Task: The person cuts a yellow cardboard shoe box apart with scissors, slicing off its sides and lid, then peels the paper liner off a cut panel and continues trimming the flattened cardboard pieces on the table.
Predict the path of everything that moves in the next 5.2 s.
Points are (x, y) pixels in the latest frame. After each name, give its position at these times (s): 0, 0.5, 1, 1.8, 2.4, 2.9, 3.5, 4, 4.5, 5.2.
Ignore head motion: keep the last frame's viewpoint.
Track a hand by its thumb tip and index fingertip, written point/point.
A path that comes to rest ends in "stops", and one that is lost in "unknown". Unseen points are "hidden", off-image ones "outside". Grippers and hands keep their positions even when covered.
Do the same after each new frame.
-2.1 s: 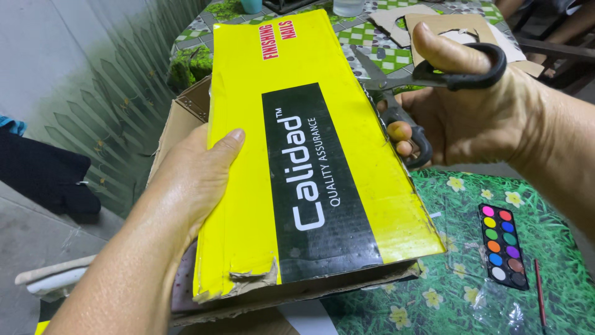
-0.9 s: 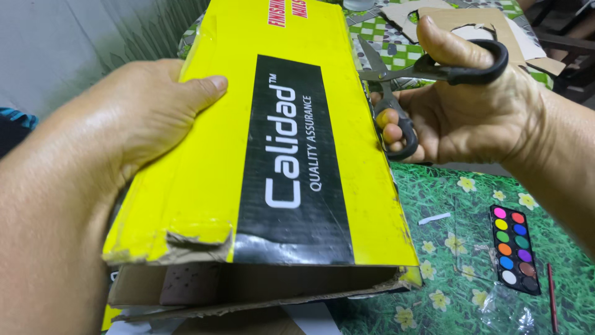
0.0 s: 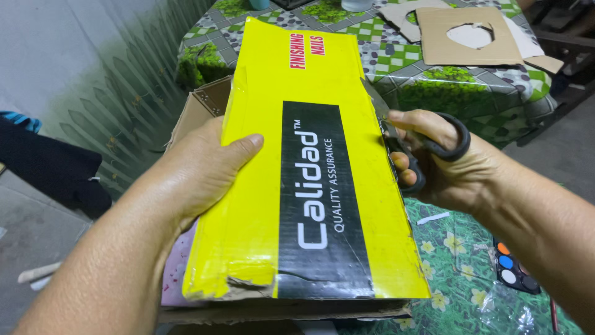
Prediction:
black-handled scissors: (398, 132) (432, 197) (421, 164) (422, 155) (418, 173) (429, 161) (427, 183) (439, 176) (438, 177) (433, 187)
yellow Calidad cardboard flap: (302, 163) (341, 179) (341, 178) (350, 180) (345, 190) (350, 191) (347, 194) (344, 201) (345, 197) (354, 200)
left hand: (260, 137)/(269, 136) (305, 160)/(311, 139) (302, 171)/(292, 171) (304, 182)/(297, 181) (292, 186)/(297, 188) (295, 181)/(298, 181) (293, 180)/(289, 180) (296, 171)/(291, 169) (296, 170)/(291, 169) (304, 176)/(297, 177)
right hand: (395, 107)/(402, 123) (435, 175)/(413, 204) (442, 129)/(407, 172) (449, 124)/(411, 163) (412, 167)/(407, 178) (453, 133)/(418, 169) (427, 165)/(420, 180) (464, 142)/(424, 181) (468, 148)/(420, 187) (436, 174)/(422, 191)

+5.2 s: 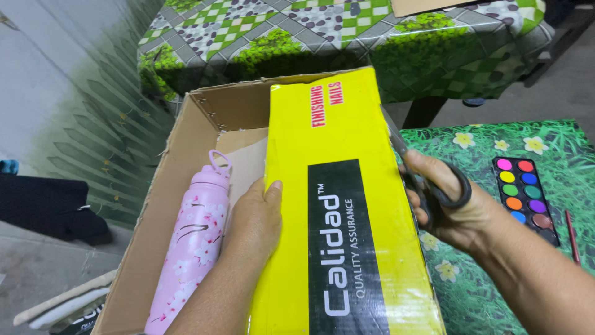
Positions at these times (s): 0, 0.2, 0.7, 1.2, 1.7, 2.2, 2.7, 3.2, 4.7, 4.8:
black-handled scissors: (414, 167) (416, 139) (411, 148) (416, 126) (409, 143) (412, 133) (414, 146) (414, 134) (411, 130) (411, 126)
left hand: (275, 185)/(271, 185) (276, 185)/(277, 187) (270, 184)/(268, 185) (274, 183)/(278, 190) (271, 179)/(272, 187) (272, 176)/(269, 187) (281, 188)/(271, 191) (284, 178)/(280, 184) (271, 173)/(257, 166) (272, 175)/(256, 166)
right hand: (414, 154)/(404, 173) (443, 95)/(399, 143) (407, 130)/(405, 149) (438, 85)/(393, 131) (413, 112)/(400, 141) (406, 106)/(403, 122) (418, 114)/(407, 148) (421, 100)/(413, 122) (402, 101)/(405, 125) (405, 104)/(401, 124)

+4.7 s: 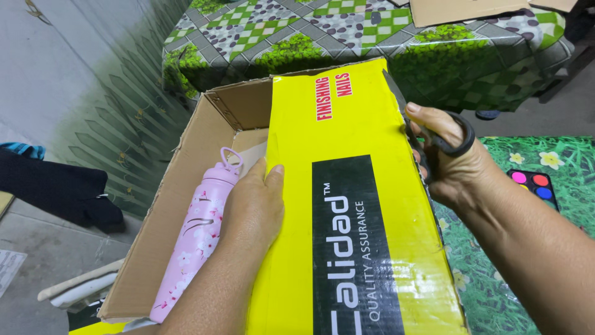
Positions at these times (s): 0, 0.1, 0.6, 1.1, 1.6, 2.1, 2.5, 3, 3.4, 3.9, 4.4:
black-handled scissors: (418, 132) (418, 128) (428, 109) (425, 122) (430, 114) (422, 125) (425, 114) (425, 119) (433, 110) (426, 114) (422, 114)
yellow Calidad cardboard flap: (340, 192) (341, 192) (351, 191) (353, 190) (360, 191) (357, 189) (360, 192) (343, 193) (360, 195) (373, 197) (376, 198)
left hand: (279, 169)/(266, 163) (280, 171)/(265, 163) (282, 176)/(276, 176) (281, 170)/(283, 178) (301, 169)/(297, 158) (298, 167)/(293, 155) (304, 167)/(296, 159) (292, 163)/(292, 146) (304, 175)/(306, 164) (307, 174)/(298, 174) (312, 175)/(303, 184)
right hand: (410, 103)/(412, 128) (413, 107)/(409, 126) (460, 72)/(405, 124) (424, 91)/(400, 114) (440, 83)/(402, 126) (417, 94)/(391, 118) (425, 84)/(399, 110) (443, 85)/(413, 120) (443, 80)/(401, 118) (424, 86)/(413, 102) (426, 82)/(387, 108)

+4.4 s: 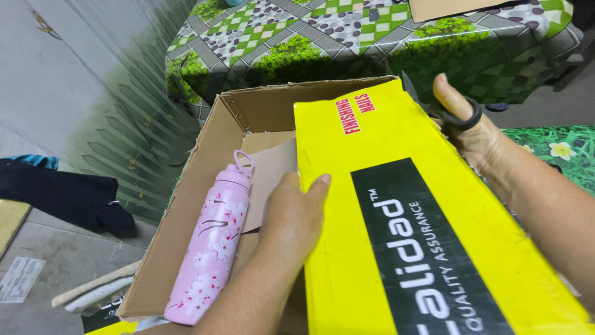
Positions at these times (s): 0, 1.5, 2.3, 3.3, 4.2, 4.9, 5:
black-handled scissors: (435, 113) (434, 111) (480, 107) (462, 250) hidden hidden hidden
yellow Calidad cardboard flap: (389, 197) (341, 198) (237, 199) (343, 233) (401, 239) (370, 212) (383, 209)
left hand: (325, 175)/(315, 183) (282, 144)/(276, 145) (183, 151)/(181, 162) (292, 196)/(305, 185) (298, 209)/(318, 207) (198, 249)/(180, 230) (194, 247)/(176, 227)
right hand: (439, 79)/(399, 107) (445, 71)/(421, 118) (477, 86)/(467, 120) (456, 258)/(462, 245) (461, 234)/(443, 231) (422, 205)/(405, 208) (438, 208)/(419, 207)

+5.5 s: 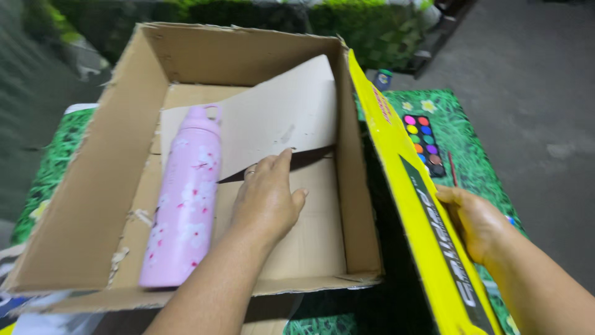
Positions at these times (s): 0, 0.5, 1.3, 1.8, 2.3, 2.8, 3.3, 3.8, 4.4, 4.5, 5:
yellow Calidad cardboard flap: (418, 191) (411, 166) (386, 181) stops
open yellow cardboard box with its contents: (228, 172) (228, 172) (215, 184) (209, 191) (211, 193) (195, 158) (193, 41) outside outside outside outside
left hand: (303, 194)/(284, 150) (315, 203)/(299, 178) (205, 199)/(178, 173) (118, 261)/(2, 257) (153, 270)/(142, 278) (130, 251)/(137, 242) (136, 105)/(148, 98) outside outside outside (208, 21)/(186, 19)
right hand: (440, 194)/(423, 191) (422, 171)/(438, 153) (315, 200)/(336, 181) (337, 211)/(330, 192) (340, 210)/(332, 192) (342, 170)/(329, 149) (326, 39)/(316, 23) outside outside outside (321, 28)/(331, 23)

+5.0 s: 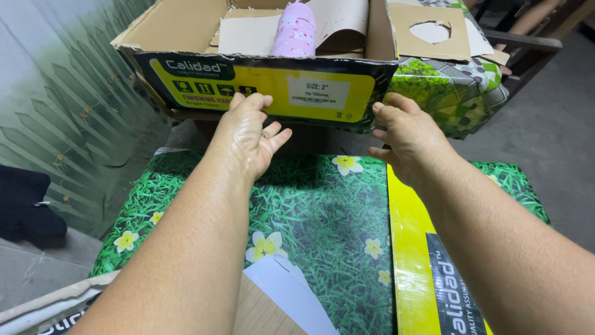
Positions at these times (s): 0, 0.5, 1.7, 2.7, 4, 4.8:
yellow Calidad cardboard flap: (430, 253) (430, 253) (412, 258) (399, 226) (342, 228) (325, 224)
left hand: (270, 98)/(251, 92) (296, 170)/(299, 169) (427, 304)/(421, 284) outside/(391, 324) (581, 248)/(556, 228) (569, 209)/(524, 199)
right hand: (376, 107)/(386, 100) (387, 158)/(388, 150) (516, 301)/(505, 282) (593, 209)/(518, 222) (549, 253)/(522, 235) outside/(563, 216)

